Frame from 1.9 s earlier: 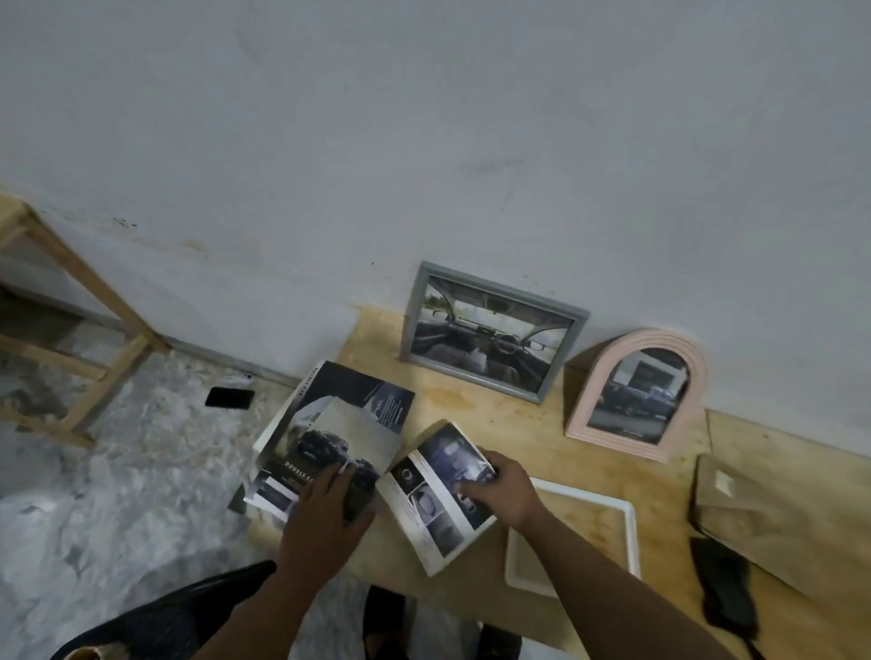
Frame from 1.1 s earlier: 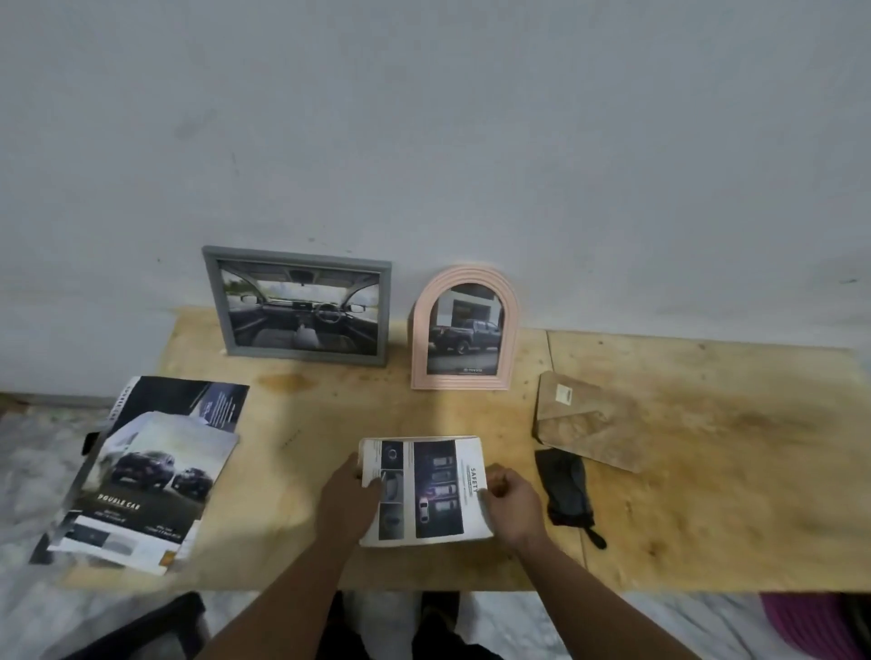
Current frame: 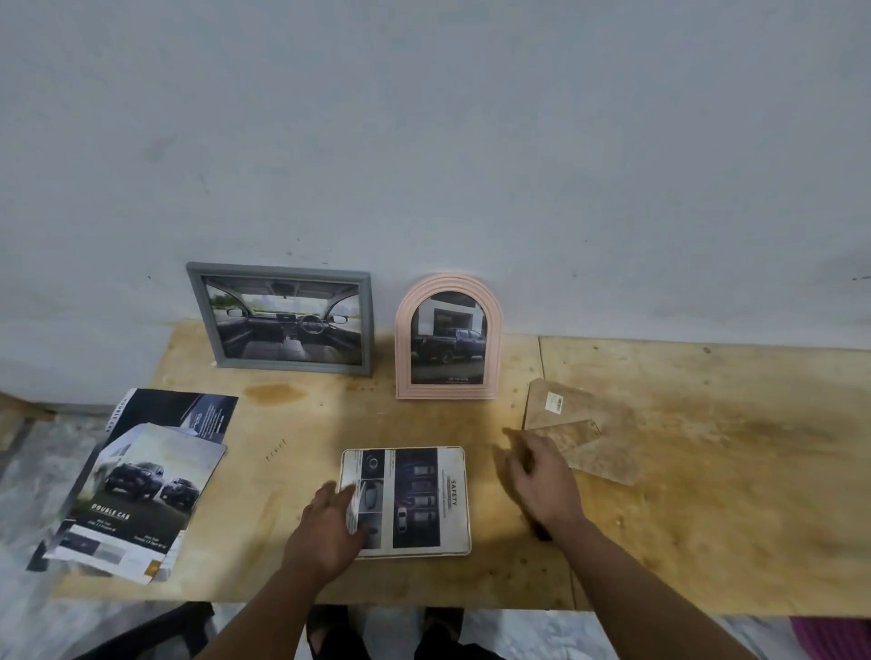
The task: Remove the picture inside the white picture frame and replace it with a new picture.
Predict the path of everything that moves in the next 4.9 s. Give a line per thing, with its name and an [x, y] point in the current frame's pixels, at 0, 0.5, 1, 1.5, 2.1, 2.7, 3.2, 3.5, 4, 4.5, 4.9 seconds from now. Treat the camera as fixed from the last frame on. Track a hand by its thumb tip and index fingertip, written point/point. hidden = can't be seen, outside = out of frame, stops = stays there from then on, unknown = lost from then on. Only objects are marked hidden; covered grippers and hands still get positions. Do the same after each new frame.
yellow pickup truck picture: [404, 499] [406, 500] [406, 500] [362, 494] [349, 491] [352, 484] hidden hidden hidden hidden hidden
brown frame backing board: [582, 430] [578, 429] [582, 427] [439, 494] [420, 496] [424, 488] [407, 493] [408, 492] [404, 492] [405, 495] [410, 498]
left hand: [366, 526]/[349, 483] [381, 527]/[357, 489] [370, 524]/[346, 498] [360, 535]/[341, 510] [361, 537]/[349, 510] [353, 533]/[342, 499] [352, 520]/[358, 503] [352, 523]/[355, 503] [363, 512]/[355, 468] [359, 556]/[370, 458] [362, 554]/[370, 473]
right hand: [508, 450]/[513, 432] [576, 444]/[641, 463] [646, 462]/[635, 455] [506, 503]/[494, 495] [482, 512]/[476, 493] [491, 504]/[487, 485] [459, 512]/[459, 497] [458, 518]/[469, 478] [426, 515]/[437, 449] [427, 552]/[422, 453] [444, 551]/[413, 467]

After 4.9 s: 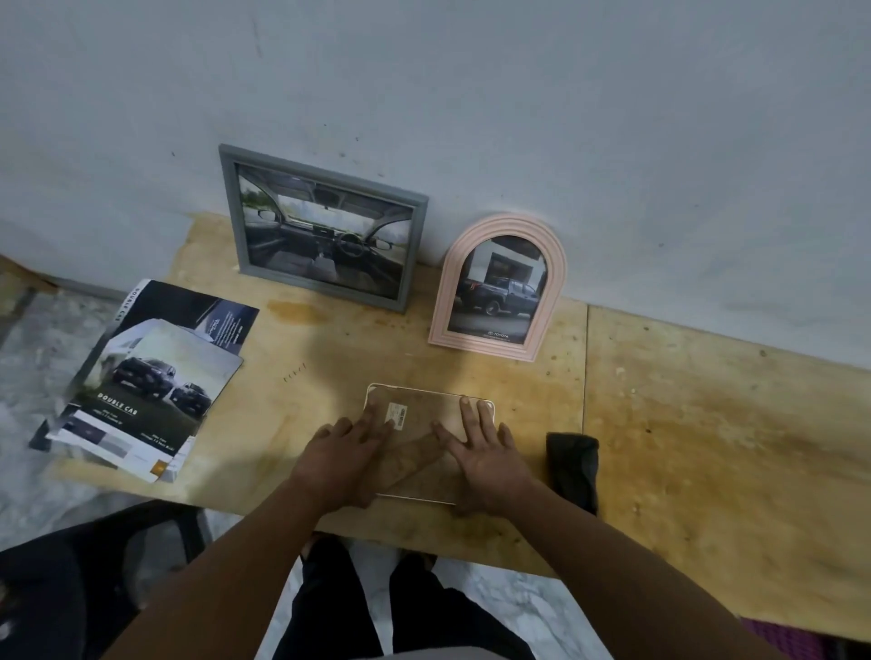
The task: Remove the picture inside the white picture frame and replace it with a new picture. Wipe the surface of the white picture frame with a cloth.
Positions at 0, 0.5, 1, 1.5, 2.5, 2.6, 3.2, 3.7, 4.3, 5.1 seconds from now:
yellow pickup truck picture: hidden hidden hidden hidden hidden hidden hidden [442, 409] [437, 458] [433, 455]
white picture frame: [429, 446] [429, 446] [429, 446] [429, 446] [429, 446] [429, 446] [426, 442] [443, 408] [438, 460] [434, 455]
black cloth: [573, 471] [573, 471] [573, 471] [573, 471] [573, 471] [573, 471] [573, 471] [566, 465] [602, 487] [508, 521]
left hand: [375, 494]/[393, 415] [405, 465]/[393, 405] [395, 466]/[388, 410] [396, 462]/[388, 409] [377, 479]/[369, 401] [379, 478]/[370, 399] [380, 509]/[396, 447] [410, 435]/[415, 440] [425, 472]/[413, 478] [415, 505]/[381, 434]
right hand: [457, 505]/[439, 417] [449, 505]/[438, 417] [450, 487]/[438, 418] [473, 485]/[461, 421] [466, 487]/[460, 422] [474, 483]/[459, 421] [489, 460]/[496, 448] [563, 483]/[602, 451] [623, 487]/[596, 481] [507, 541]/[497, 510]

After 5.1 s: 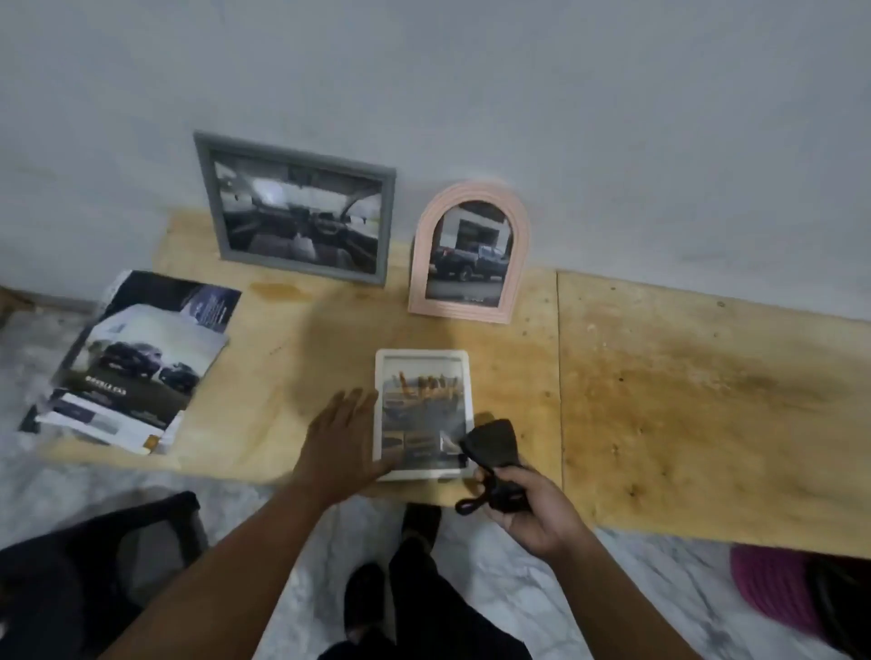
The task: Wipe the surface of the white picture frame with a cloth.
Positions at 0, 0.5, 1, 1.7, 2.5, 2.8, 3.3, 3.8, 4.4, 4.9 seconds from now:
black cloth: [495, 463] [426, 372] [403, 433] [403, 449] [423, 379] [424, 411] [431, 374] [440, 370] [448, 382] [452, 451]
left hand: [405, 451]/[369, 392] [394, 476]/[369, 397] stops
right hand: [494, 474]/[483, 450] [414, 366]/[415, 343] [394, 448]/[385, 438] [398, 459]/[381, 450] [423, 373]/[414, 356] [422, 424]/[416, 404] [425, 378]/[424, 362] [439, 370]/[432, 354] [448, 382]/[441, 367] [443, 462]/[452, 463]

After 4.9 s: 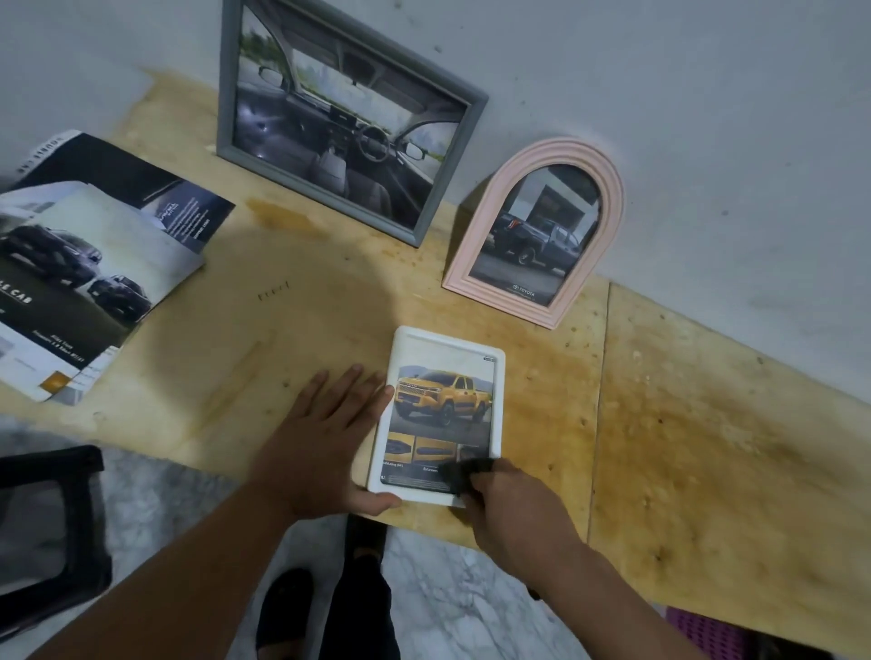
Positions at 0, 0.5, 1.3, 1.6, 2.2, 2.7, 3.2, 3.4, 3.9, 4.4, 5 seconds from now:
black cloth: [468, 475] [474, 426] [461, 484] [407, 476] [410, 460] [423, 369] [421, 399] [438, 417] [415, 464] [454, 451] [622, 488]
left hand: [397, 502]/[382, 393] [398, 504]/[382, 394] [398, 505]/[380, 393] [396, 503]/[381, 394] [398, 503]/[382, 394] [398, 503]/[382, 394] [397, 502]/[385, 391] [397, 505]/[381, 394] [395, 508]/[380, 396] [400, 500]/[380, 393] [436, 481]/[394, 379]
right hand: [465, 491]/[470, 491] [473, 449]/[473, 425] [454, 496]/[455, 494] [412, 487]/[397, 469] [412, 443]/[406, 457] [420, 387]/[417, 366] [422, 426]/[398, 398] [443, 417]/[423, 395] [414, 490]/[399, 462] [449, 465]/[451, 441] [594, 521]/[623, 470]

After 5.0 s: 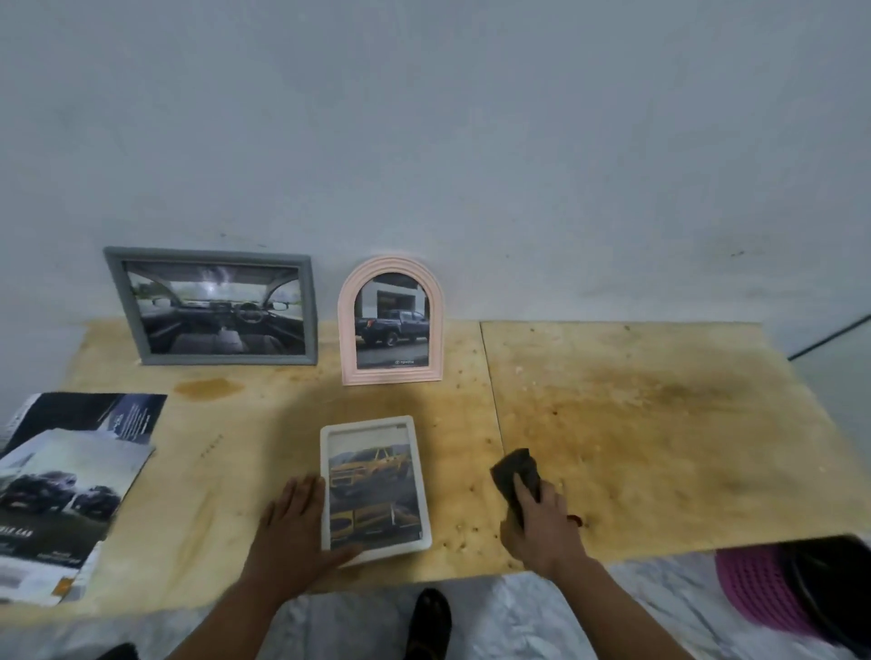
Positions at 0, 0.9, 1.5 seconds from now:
yellow pickup truck picture: [373, 489] [412, 471] [513, 321]
white picture frame: [373, 489] [411, 471] [513, 322]
black cloth: [517, 483] [536, 486] [536, 486]
left hand: [362, 540]/[317, 475] [399, 450]/[393, 452] [522, 319]/[482, 311]
right hand: [508, 519]/[520, 468] [443, 458]/[444, 454] [542, 318]/[556, 315]

